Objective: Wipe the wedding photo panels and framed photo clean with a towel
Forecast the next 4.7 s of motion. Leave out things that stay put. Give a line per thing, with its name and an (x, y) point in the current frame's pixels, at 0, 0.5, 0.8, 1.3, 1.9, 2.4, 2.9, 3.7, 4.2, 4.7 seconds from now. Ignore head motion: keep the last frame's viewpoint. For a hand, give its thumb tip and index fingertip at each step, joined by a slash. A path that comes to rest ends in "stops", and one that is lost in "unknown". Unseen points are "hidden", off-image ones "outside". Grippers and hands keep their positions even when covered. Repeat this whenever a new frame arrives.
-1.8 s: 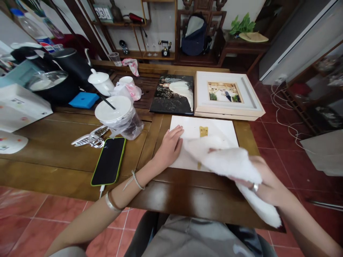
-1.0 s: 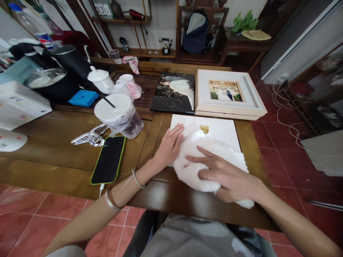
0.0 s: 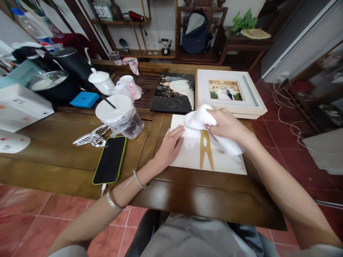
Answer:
white towel: (206, 123) (265, 136) (223, 134) (231, 149) (256, 140) (229, 145) (265, 160) (222, 161) (251, 130) (215, 134)
right hand: (206, 124)/(203, 124) (261, 138)/(266, 138) (235, 148)/(235, 151) (240, 169)/(228, 169) (258, 148)/(260, 152) (231, 165)/(222, 166) (257, 157)/(252, 151) (228, 185)/(213, 185) (247, 129)/(245, 131) (203, 152)/(193, 145)

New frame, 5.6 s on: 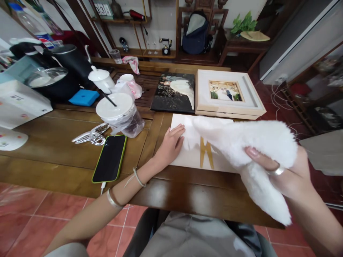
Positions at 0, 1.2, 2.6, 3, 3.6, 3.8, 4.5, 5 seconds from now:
white towel: (252, 153) (250, 155) hidden (251, 138) (241, 145) (236, 145) (233, 156) (233, 156)
white-backed photo panel with gold stand: (204, 144) (204, 144) (204, 144) (204, 144) (206, 146) (201, 156) (162, 182) (160, 162)
left hand: (182, 137)/(189, 132) (175, 133)/(186, 133) (181, 136)/(175, 123) (191, 148)/(178, 125) (176, 142)/(174, 134) (172, 154)/(175, 150) (144, 210)/(142, 196) (157, 189)/(150, 179)
right hand: (243, 151)/(263, 169) (262, 147)/(241, 146) unknown

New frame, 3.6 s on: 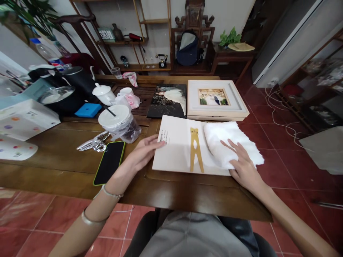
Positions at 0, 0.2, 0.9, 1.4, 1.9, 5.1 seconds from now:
white towel: (229, 144) (225, 144) (219, 154) (219, 154) (219, 154) (241, 145)
white-backed photo panel with gold stand: (194, 146) (190, 154) (156, 180) (154, 162) (154, 144) (171, 101)
black wedding photo panel: (168, 101) (168, 101) (168, 101) (165, 98) (165, 93) (187, 156)
left hand: (168, 143)/(167, 137) (164, 154)/(167, 151) (140, 206)/(139, 195) (151, 186)/(146, 179) (154, 164)/(151, 156) (160, 188)/(157, 164)
right hand: (234, 167)/(228, 171) (232, 166)/(228, 170) (173, 118)/(170, 104) (169, 116)/(165, 104) (170, 105)/(165, 97) (232, 163)/(230, 168)

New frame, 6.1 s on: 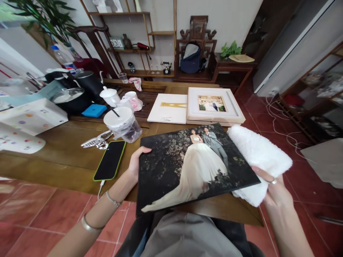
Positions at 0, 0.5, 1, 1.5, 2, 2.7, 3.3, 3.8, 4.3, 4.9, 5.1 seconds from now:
white towel: (258, 158) (257, 167) (277, 154) (227, 149) (227, 149) (227, 148) (226, 147) (217, 142) (218, 137) (217, 151) (217, 173)
black wedding photo panel: (193, 164) (192, 155) (191, 153) (191, 149) (191, 148) (189, 146) stops
right hand: (249, 166)/(257, 154) (244, 171)/(254, 161) (251, 171)/(254, 173) (228, 168)/(230, 177) (227, 169)/(228, 177) (227, 167)/(227, 175) (226, 164)/(228, 172) (220, 157)/(218, 162) (218, 153)/(214, 154) (219, 170)/(214, 174) (223, 197)/(221, 205)

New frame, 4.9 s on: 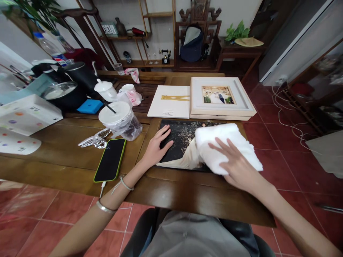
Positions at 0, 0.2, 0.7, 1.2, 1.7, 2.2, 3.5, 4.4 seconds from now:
white towel: (225, 148) (225, 172) (222, 132) (213, 167) (216, 131) (206, 171) (205, 131) (194, 160)
right hand: (228, 169)/(222, 173) (233, 198)/(232, 207) (221, 148)/(214, 148) (227, 196)/(213, 197) (214, 148)/(204, 146) (221, 201)/(204, 199) (196, 141)/(200, 144) (204, 173)/(206, 174)

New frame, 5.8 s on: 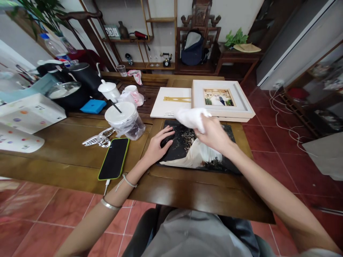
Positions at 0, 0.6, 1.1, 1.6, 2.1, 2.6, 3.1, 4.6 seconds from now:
white towel: (193, 119) (223, 130) (233, 125) (227, 154) (229, 138) (228, 143) (224, 152) hidden
left hand: (173, 140)/(176, 133) (172, 140)/(176, 134) (175, 144)/(177, 133) (179, 148)/(177, 132) (179, 148)/(179, 133) (179, 148)/(179, 133) (178, 147)/(178, 131) (176, 145)/(177, 131)
right hand: (194, 129)/(193, 124) (223, 143)/(214, 140) (234, 141)/(231, 140) (233, 181)/(227, 182) (235, 154)/(237, 159) (227, 163)/(225, 166) (230, 168)/(229, 168) unknown

